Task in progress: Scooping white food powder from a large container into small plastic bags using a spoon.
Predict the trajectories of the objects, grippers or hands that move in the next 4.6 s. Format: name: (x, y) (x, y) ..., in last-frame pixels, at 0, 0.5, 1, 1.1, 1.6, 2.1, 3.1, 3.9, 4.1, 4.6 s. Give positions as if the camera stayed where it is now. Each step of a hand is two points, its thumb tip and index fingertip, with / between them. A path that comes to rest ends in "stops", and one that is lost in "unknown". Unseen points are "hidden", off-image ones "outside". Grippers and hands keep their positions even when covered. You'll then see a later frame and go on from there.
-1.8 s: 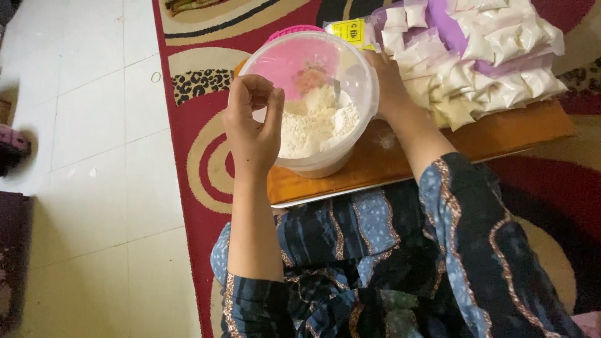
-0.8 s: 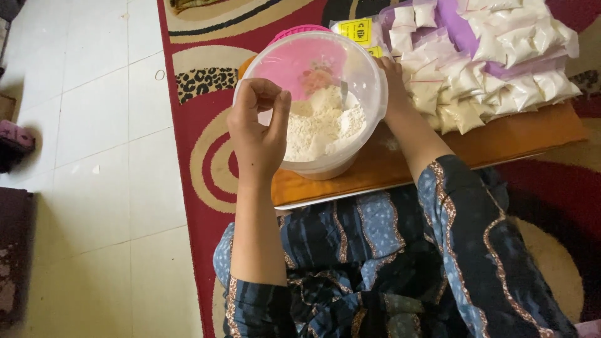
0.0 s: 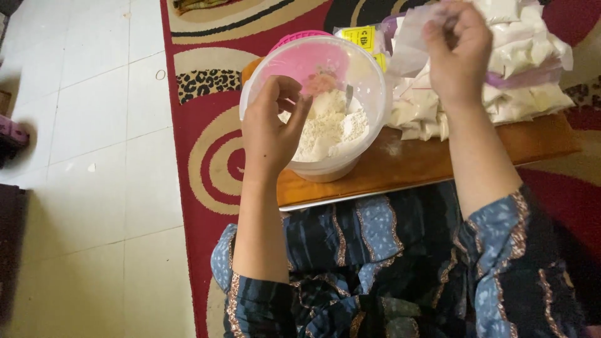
small clear plastic bag: (411, 42) (314, 103) (317, 103) (316, 103) (315, 111) (312, 112) (321, 96) (271, 86) stops
long metal spoon: (349, 94) hidden hidden hidden hidden hidden hidden hidden hidden (323, 90)
left hand: (308, 99)/(299, 92) (298, 93)/(301, 92) (301, 101)/(301, 91) (302, 101)/(302, 90) (301, 101)/(299, 85) (305, 101)/(293, 79) (339, 109)/(312, 88) (308, 83)/(279, 81) (296, 79)/(273, 90) (295, 80)/(275, 91)
right hand: (427, 26)/(433, 12) (327, 93)/(332, 71) (331, 95)/(335, 71) (328, 97)/(330, 76) (330, 96)/(323, 80) (320, 102)/(322, 107) (341, 91)/(320, 109) (346, 108)/(346, 82) (347, 102)/(355, 116) (326, 72)/(327, 73)

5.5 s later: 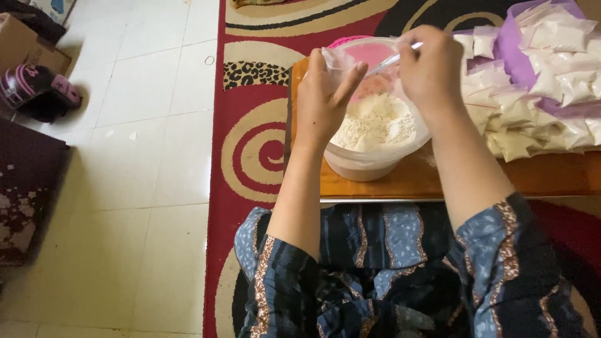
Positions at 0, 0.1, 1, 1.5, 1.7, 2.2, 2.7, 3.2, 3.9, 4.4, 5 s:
small clear plastic bag: (336, 69) (340, 70) (367, 84) (360, 76) (360, 78) (350, 68) (347, 69) (342, 66) (357, 77) (367, 85) (371, 84)
long metal spoon: (387, 62) (397, 57) (428, 43) (407, 49) (426, 25) (378, 72) (381, 68) (381, 66) (418, 48) (445, 34) (416, 60)
left hand: (365, 66)/(338, 75) (368, 69)/(341, 76) (389, 94)/(362, 88) (385, 85)/(361, 62) (381, 91)/(353, 70) (371, 69)/(354, 70) (377, 76)/(352, 59) (360, 62)/(354, 64) (379, 87)/(355, 74) (385, 101)/(356, 90) (387, 104)/(361, 89)
right hand: (407, 47)/(400, 44) (421, 35)/(417, 34) outside (447, 30)/(444, 23) (474, 2)/(472, 5) (388, 65)/(390, 70) (396, 60)/(390, 56) (394, 52)/(392, 54) (468, 19)/(464, 13) outside (460, 11)/(451, 14)

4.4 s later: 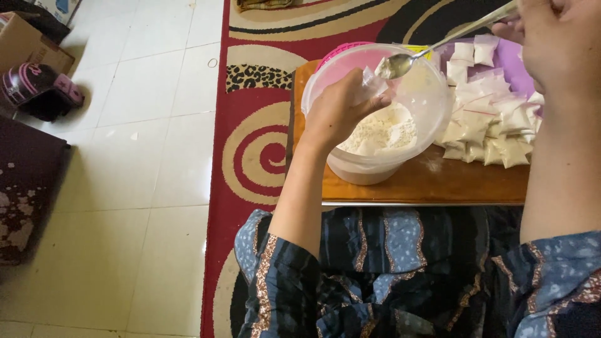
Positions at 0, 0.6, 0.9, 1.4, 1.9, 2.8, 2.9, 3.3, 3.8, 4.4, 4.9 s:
small clear plastic bag: (372, 87) (375, 87) (370, 86) (349, 70) (355, 69) (352, 69) (351, 68) (361, 72) (370, 85) (371, 84) (360, 76)
long metal spoon: (449, 38) (420, 63) (400, 71) (412, 62) (401, 65) (387, 70) (387, 67) (425, 40) (446, 34) (400, 72) (393, 71)
left hand: (389, 103)/(361, 93) (391, 107)/(366, 91) (388, 105)/(364, 86) (372, 72)/(361, 66) (383, 77)/(363, 66) (375, 73)/(360, 65) (373, 71)/(359, 72) (381, 85)/(361, 66) (390, 103)/(362, 87) (392, 101)/(366, 79) (387, 94)/(360, 68)
right hand: outside (464, 16)/(456, 19) (420, 55)/(412, 55) (449, 32)/(439, 21) (383, 83)/(377, 77) (402, 58)/(398, 60) (407, 53)/(403, 51) (486, 7)/outside outside/(519, 15) (429, 57)/(425, 54) (415, 48)/(411, 38)

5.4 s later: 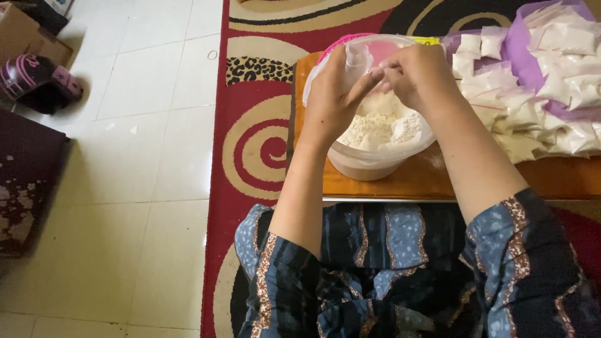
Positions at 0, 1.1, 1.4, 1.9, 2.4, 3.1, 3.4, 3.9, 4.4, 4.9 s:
small clear plastic bag: (357, 63) (356, 64) (357, 63) (359, 63) (368, 78) (369, 83) (363, 72) (352, 64) stops
long metal spoon: hidden (390, 69) (391, 67) (395, 61) (451, 32) (409, 65) (443, 17) (368, 99) (384, 71) (387, 69)
left hand: (380, 71)/(361, 63) (381, 73)/(359, 69) (382, 72)/(361, 67) (383, 74)/(360, 64) (388, 94)/(362, 86) (393, 96)/(362, 84) (390, 86)/(363, 63) (372, 69)/(361, 61) (372, 65)/(358, 66) (372, 65)/(359, 73)
right hand: (391, 69)/(385, 78) (404, 55)/(399, 59) (403, 54)/(400, 58) (412, 47)/(409, 47) outside/(527, 10) (448, 50)/(443, 47) outside (377, 93)/(374, 97) (405, 54)/(398, 55) (409, 54)/(402, 54)

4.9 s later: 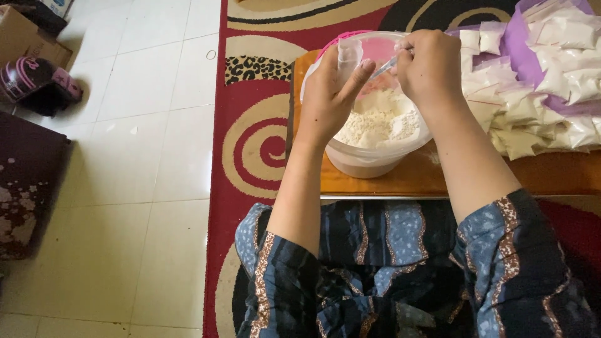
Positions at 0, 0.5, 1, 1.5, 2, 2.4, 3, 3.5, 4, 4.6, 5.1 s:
small clear plastic bag: (348, 59) (355, 66) (367, 80) (369, 83) (358, 70) (351, 67) (354, 66) (353, 66) (354, 65) (355, 63) (366, 79)
long metal spoon: (386, 66) (413, 46) (457, 29) (416, 61) (445, 23) (376, 88) (384, 69) (385, 68) (388, 66) (394, 58) (449, 28)
left hand: (370, 62)/(358, 70) (378, 73)/(355, 60) (385, 97)/(360, 86) (390, 102)/(361, 92) (386, 82)/(361, 66) (375, 72)/(360, 62) (381, 78)/(359, 54) (380, 76)/(359, 57) (380, 75)/(359, 61) (381, 75)/(362, 56) (385, 92)/(361, 85)
right hand: (408, 51)/(401, 51) (445, 25)/(441, 22) outside (466, 19)/(462, 16) outside/(513, 9) (391, 67)/(396, 75) (398, 55)/(391, 58) (402, 53)/(398, 51) (406, 53)/(399, 52) (418, 42)/(413, 39) outside/(525, 7)

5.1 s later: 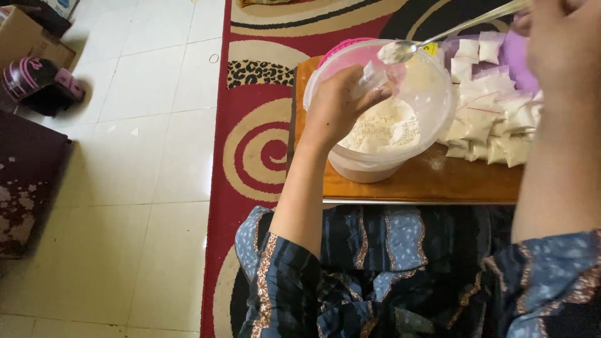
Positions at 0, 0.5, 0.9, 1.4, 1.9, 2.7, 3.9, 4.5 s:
small clear plastic bag: (370, 81) (373, 85) (370, 83) (355, 73) (356, 70) (353, 74) (354, 74) (366, 84)
long metal spoon: (453, 31) (442, 39) (392, 78) (421, 58) (405, 66) (387, 76) (392, 70) (463, 36)
left hand: (389, 94)/(366, 87) (391, 100)/(366, 87) (397, 94)/(368, 90) (379, 76)/(359, 73) (389, 82)/(362, 66) (378, 78)/(359, 76) (381, 78)/(356, 79) (389, 98)/(361, 85)
right hand: outside/(529, 11) outside (429, 59)/(411, 63) (462, 19)/(457, 23) (386, 100)/(378, 93) (404, 64)/(399, 64) (413, 55)/(405, 53) outside

